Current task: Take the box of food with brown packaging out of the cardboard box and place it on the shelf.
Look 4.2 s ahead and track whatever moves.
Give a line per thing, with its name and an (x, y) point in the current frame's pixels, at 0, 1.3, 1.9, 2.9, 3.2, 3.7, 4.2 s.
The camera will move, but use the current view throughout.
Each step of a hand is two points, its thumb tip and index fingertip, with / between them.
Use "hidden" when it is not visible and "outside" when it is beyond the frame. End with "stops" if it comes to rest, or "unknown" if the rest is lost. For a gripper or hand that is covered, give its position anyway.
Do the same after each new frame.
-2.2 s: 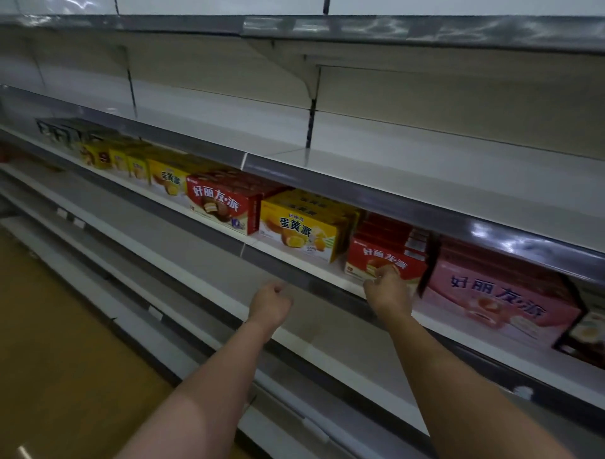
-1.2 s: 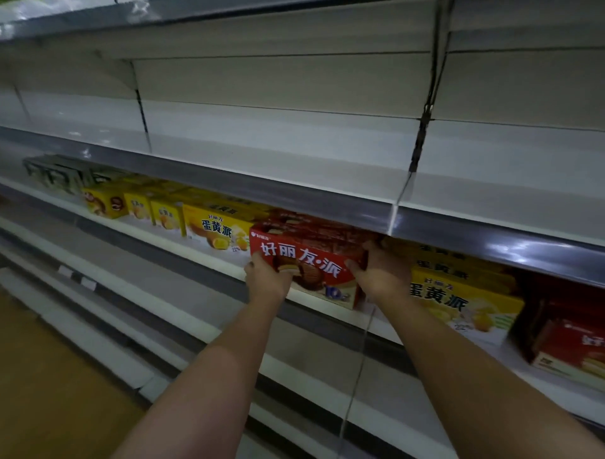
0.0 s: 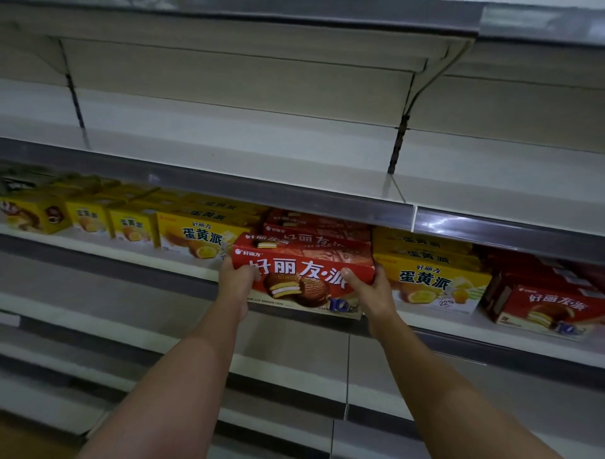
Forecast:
red Choco Pie box: (301, 280) (354, 174) stops
red Choco Pie box: (312, 237) (312, 237) (312, 237) (309, 255) (322, 275) (400, 297) (534, 205)
left hand: (258, 280)/(253, 256) (306, 169)/(268, 142) (276, 245)/(269, 233) (286, 249)/(272, 211) (294, 267)/(277, 243) (346, 233)/(333, 214) (556, 250)/(504, 190)
right hand: (342, 270)/(360, 259) (425, 175)/(436, 169) (369, 249)/(371, 253) (330, 263)/(345, 235) (353, 285)/(359, 251) (438, 322)/(427, 308) (563, 253)/(527, 254)

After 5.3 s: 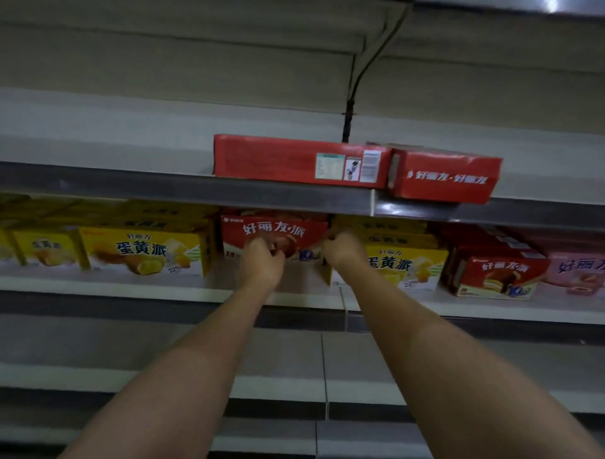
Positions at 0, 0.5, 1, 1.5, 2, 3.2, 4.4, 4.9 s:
red Choco Pie box: (274, 237) (275, 233) (274, 237) (266, 275) (260, 288) (285, 132) (291, 129) (291, 129)
left hand: (278, 249)/(277, 245) (264, 237)/(246, 210) (273, 236)/(264, 203) (261, 254)/(249, 217) (220, 270)/(166, 277) (253, 87)/(252, 111) (251, 247)/(235, 224) (255, 228)/(240, 198)
right hand: (320, 240)/(318, 247) (279, 234)/(299, 201) (293, 240)/(301, 208) (291, 271)/(299, 243) (282, 276)/(299, 262) (346, 104)/(356, 114) (279, 231)/(292, 202) (281, 228)/(291, 201)

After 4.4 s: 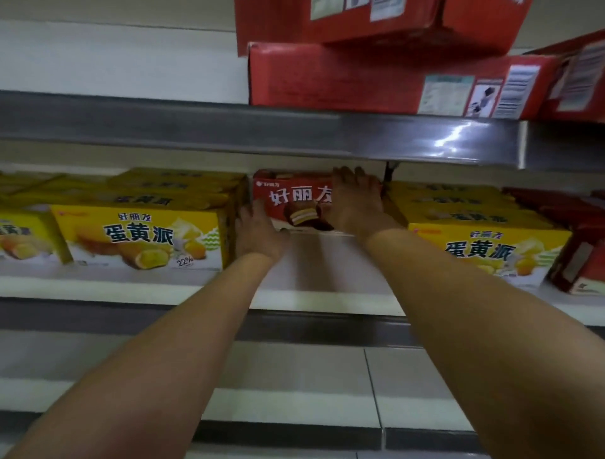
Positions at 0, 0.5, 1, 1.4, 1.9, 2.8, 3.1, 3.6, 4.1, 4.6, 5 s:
red Choco Pie box: (312, 202) (312, 202) (319, 211) (314, 220) (298, 273) (158, 54) (141, 50) stops
yellow custard pie box: (487, 251) (487, 251) (487, 251) (487, 251) (487, 251) (487, 251) (487, 251) (487, 251) (421, 257) (318, 243) (313, 224)
left hand: (284, 229)/(261, 200) (285, 204)/(266, 166) (289, 203)/(285, 197) (285, 249)/(266, 195) (180, 214)/(126, 246) outside/(72, 24) (164, 160)/(146, 177) (409, 250)/(381, 223) (387, 218)/(337, 231) (277, 221)/(226, 221) (301, 231)/(272, 224)
right hand: (321, 207)/(336, 168) (319, 204)/(331, 170) (325, 196)/(333, 175) (335, 261)/(338, 201) (338, 288)/(358, 227) outside (279, 118)/(280, 146) (581, 233)/(578, 235) (505, 231)/(496, 244) (389, 211)/(383, 232) (367, 232)/(376, 239)

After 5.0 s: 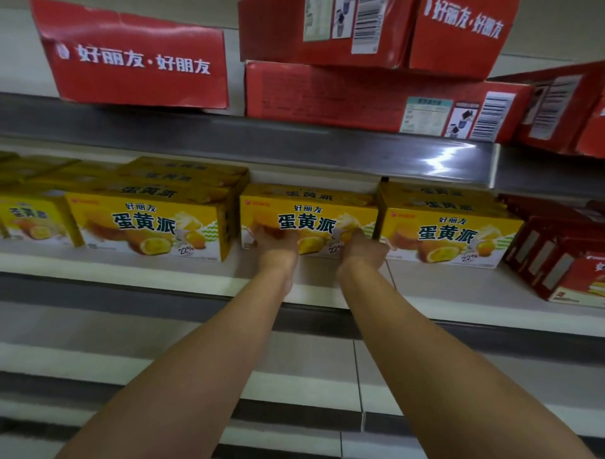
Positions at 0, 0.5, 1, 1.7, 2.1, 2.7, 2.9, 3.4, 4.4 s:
yellow custard pie box: (307, 221) (302, 206) (308, 184) stops
yellow custard pie box: (448, 233) (448, 233) (443, 232) (319, 234) (298, 219) stops
yellow custard pie box: (437, 191) (437, 191) (437, 191) (437, 191) (437, 191) (438, 220) (441, 218) (474, 250) (301, 239)
left hand: (296, 228)/(270, 218) (277, 197)/(264, 204) (384, 211)/(367, 203) (275, 213)/(253, 209) (282, 209)/(245, 206) (407, 216)/(389, 209) (416, 224)/(404, 214) (465, 230)/(390, 234) (274, 247)/(244, 234)
right hand: (359, 232)/(368, 239) (324, 204)/(322, 211) (496, 242)/(513, 248) (376, 236)/(383, 234) (353, 233)/(351, 229) (458, 232)/(485, 216) (463, 229)/(475, 229) (509, 267)/(538, 270) (350, 252)/(366, 240)

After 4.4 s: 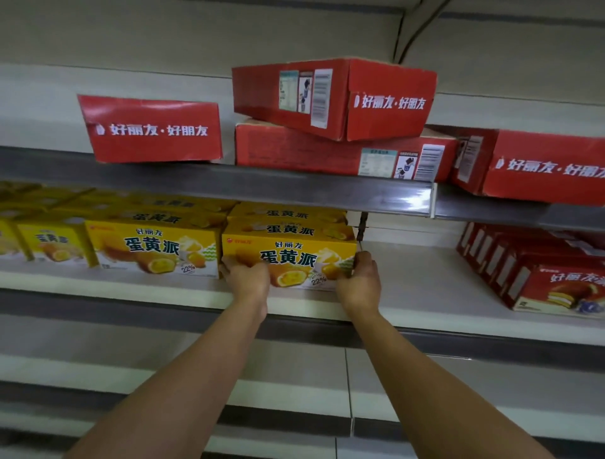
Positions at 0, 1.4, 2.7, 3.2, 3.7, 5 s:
red Choco Pie box: (529, 165) (593, 182) (435, 272) (419, 262) (406, 240) (467, 238)
left hand: (266, 265)/(240, 253) outside (386, 292)/(360, 282) (391, 283)/(362, 263) (394, 258)/(361, 232) (434, 86)/(353, 77)
right hand: (333, 269)/(348, 258) outside (506, 279)/(515, 268) (457, 276)/(476, 262) (434, 254)/(439, 241) (495, 85)/(470, 111)

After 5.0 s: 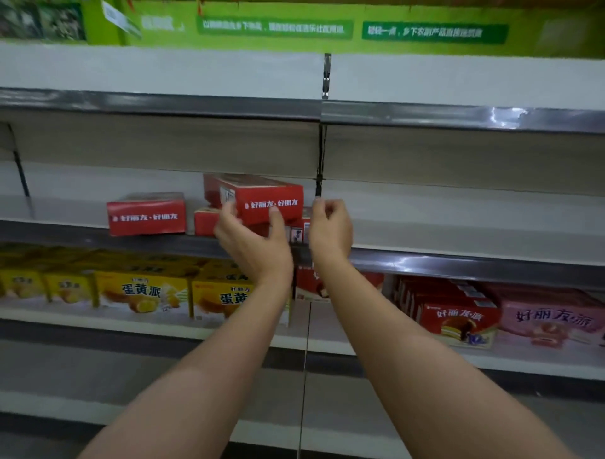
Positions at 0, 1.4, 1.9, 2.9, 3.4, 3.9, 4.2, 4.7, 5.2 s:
red Choco Pie box: (248, 225) (248, 225) (248, 225) (248, 225) (248, 225) (248, 225) (248, 225) (257, 221) (265, 220)
red Choco Pie box: (255, 197) (318, 262) (348, 329) (345, 298) (340, 288) (331, 290) stops
left hand: (270, 203)/(235, 198) (301, 262)/(286, 267) (301, 324)/(295, 315) (323, 305)/(294, 293) (326, 296)/(303, 282) (322, 294)/(320, 293) (297, 263)/(300, 275) (216, 194)/(195, 189) (218, 203)/(210, 215)
right hand: (318, 196)/(315, 207) (374, 266)/(377, 270) (395, 311)/(402, 310) (370, 303)/(391, 301) (356, 292)/(371, 285) (377, 294)/(381, 296) (370, 251)/(365, 262) (309, 204)/(327, 225) (313, 207)/(314, 224)

